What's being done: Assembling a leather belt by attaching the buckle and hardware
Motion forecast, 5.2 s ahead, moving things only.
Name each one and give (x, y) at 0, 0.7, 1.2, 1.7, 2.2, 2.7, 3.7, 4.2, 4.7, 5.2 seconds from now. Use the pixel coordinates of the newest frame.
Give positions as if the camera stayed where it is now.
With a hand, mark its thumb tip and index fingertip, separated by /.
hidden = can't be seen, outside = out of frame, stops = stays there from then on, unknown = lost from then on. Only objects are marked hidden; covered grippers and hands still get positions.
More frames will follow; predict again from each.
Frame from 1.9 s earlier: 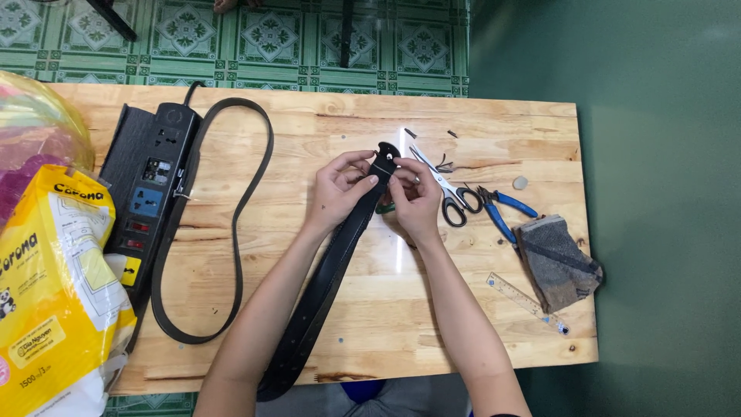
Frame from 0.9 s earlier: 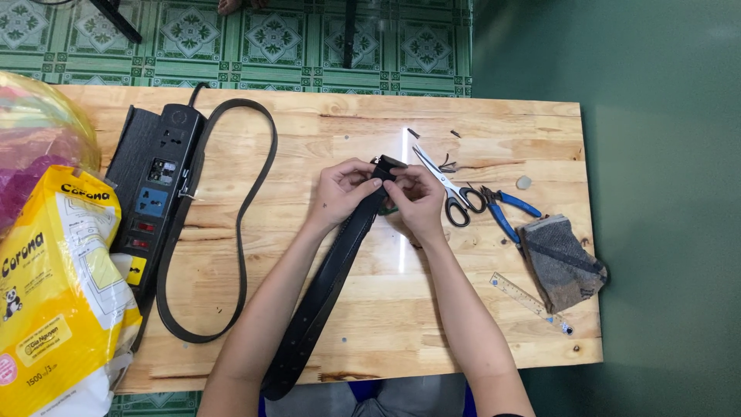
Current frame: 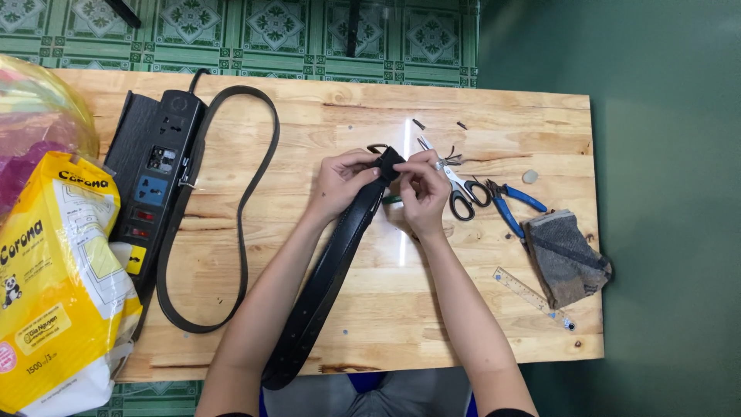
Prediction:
right hand: (402, 174)/(395, 166) (391, 169)/(393, 152) (390, 177)/(394, 152) (391, 174)/(398, 152) (387, 175)/(397, 151) (386, 175)/(397, 152) (388, 178)/(394, 156) (387, 177)/(394, 154) (390, 174)/(396, 150) (397, 174)/(393, 155)

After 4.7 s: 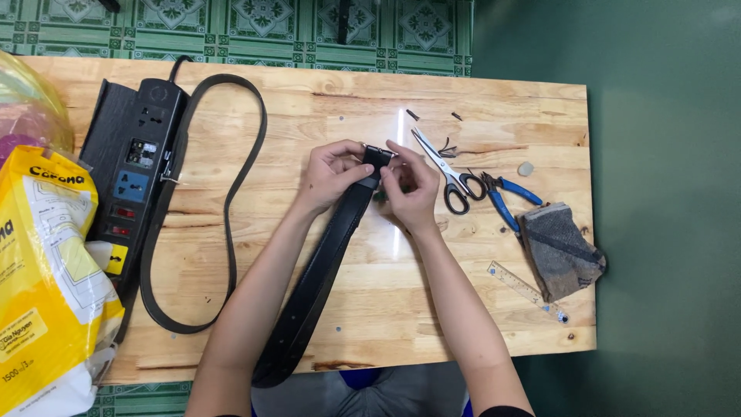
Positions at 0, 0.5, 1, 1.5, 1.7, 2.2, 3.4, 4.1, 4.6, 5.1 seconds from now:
left hand: (374, 169)/(370, 154) (381, 175)/(380, 155) (376, 172)/(377, 153) (376, 172)/(376, 150) (376, 170)/(376, 148) (375, 172)/(377, 150) (384, 178)/(392, 155) (382, 173)/(390, 148) stops
right hand: (383, 168)/(389, 143) (391, 168)/(387, 148) (392, 168)/(389, 150) (392, 168)/(388, 149) (392, 169)/(388, 150) (390, 169)/(387, 152) (400, 161)/(401, 138) (406, 149)/(429, 127) (416, 147)/(437, 132) (416, 147)/(432, 135)

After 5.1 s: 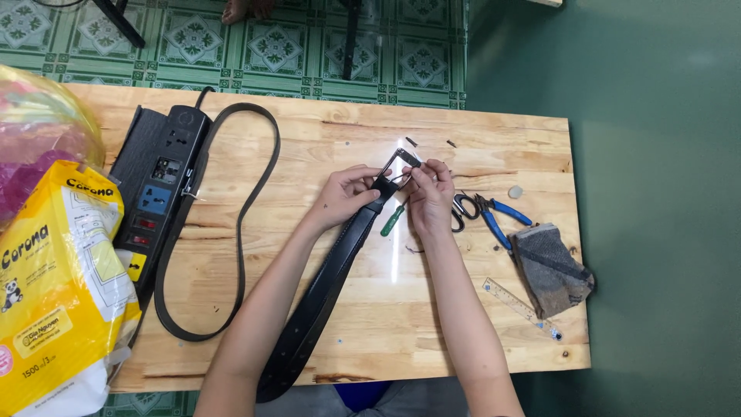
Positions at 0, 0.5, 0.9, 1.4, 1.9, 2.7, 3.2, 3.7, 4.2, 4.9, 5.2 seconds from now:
black leather belt with buckle: (329, 278) (331, 280) (330, 280) (329, 282) (329, 279) (312, 265) (328, 266) (334, 273) (334, 273) (334, 282) (336, 280)
left hand: (378, 193)/(385, 171) (377, 194)/(382, 158) (377, 195)/(385, 163) (381, 198)/(390, 173) (381, 195)/(386, 170) (361, 166)/(353, 141) (377, 174)/(371, 152) (385, 187)/(379, 168) (372, 184)/(382, 171) (389, 195)/(386, 185) (389, 189)/(390, 190)
right hand: (414, 170)/(428, 160) (415, 169)/(433, 159) (411, 170)/(426, 160) (416, 167)/(427, 170) (402, 173)/(411, 163) (412, 176)/(411, 187) (389, 185)/(384, 191) (389, 183)/(395, 187) (396, 178)/(401, 186) stops

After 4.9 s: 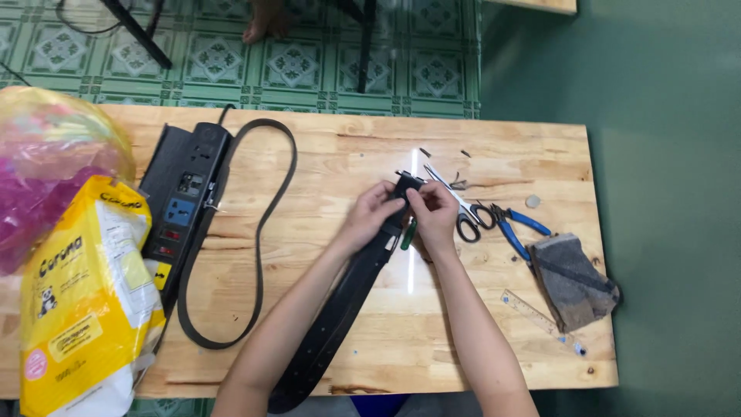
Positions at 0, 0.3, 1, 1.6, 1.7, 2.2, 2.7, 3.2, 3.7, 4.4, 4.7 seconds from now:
black leather belt with buckle: (351, 290) (352, 287) (349, 292) (355, 295) (352, 294) (345, 283) (343, 286) (341, 290) (338, 291) stops
left hand: (405, 203)/(402, 193) (405, 197)/(406, 198) (402, 198)/(403, 198) (399, 196)/(397, 192) (400, 196)/(403, 193) (380, 180)/(382, 180) stops
right hand: (409, 189)/(417, 196) (413, 187)/(419, 195) (413, 187)/(416, 197) (409, 189)/(417, 190) (412, 190)/(419, 189) (469, 235)/(468, 231) (482, 217)/(481, 211) (475, 219)/(476, 211) (476, 219)/(475, 213) (485, 211)/(485, 209) (497, 224)/(498, 222)

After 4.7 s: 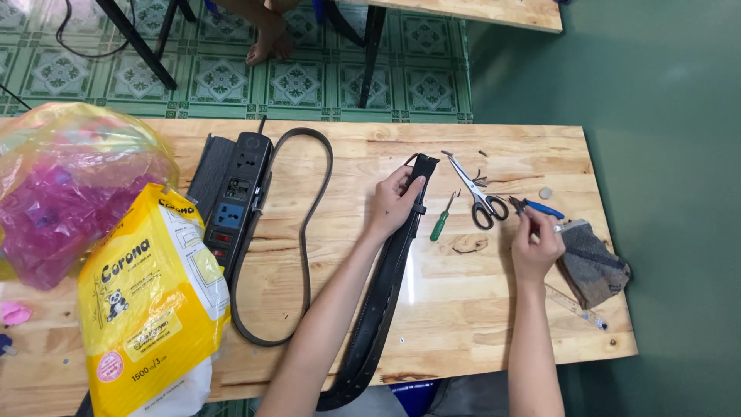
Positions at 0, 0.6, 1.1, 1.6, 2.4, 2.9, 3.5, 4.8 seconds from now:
black leather belt with buckle: (382, 287) (383, 283) (381, 287) (383, 283) (395, 269) stops
right hand: (523, 212)/(525, 210) (465, 195)/(464, 190) (459, 192)/(459, 188) (442, 169)/(445, 163) (433, 175)/(436, 173) stops

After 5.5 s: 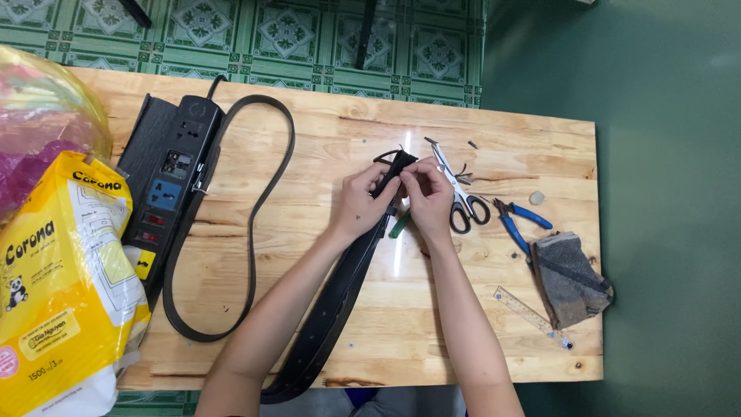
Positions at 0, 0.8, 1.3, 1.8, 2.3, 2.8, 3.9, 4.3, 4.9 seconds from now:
small green-handled screwdriver: (401, 224) (401, 224) (401, 224) (401, 224) (401, 224) (399, 227) (410, 182) (431, 183) (432, 187)
left hand: (398, 178)/(401, 180) (397, 176)/(398, 180) (398, 179)/(397, 181) (396, 182)/(396, 181) (394, 178)/(394, 177) (386, 168)/(386, 168) (386, 169)/(387, 172) (389, 171)/(389, 175) (394, 175)/(395, 175)
right hand: (404, 171)/(406, 170) (403, 170)/(402, 167) (402, 171)/(404, 168) (401, 174)/(404, 172) (415, 172)/(410, 176) (412, 187)/(413, 201) (419, 173)/(406, 164) (434, 170)/(432, 161) (409, 178)/(449, 168)

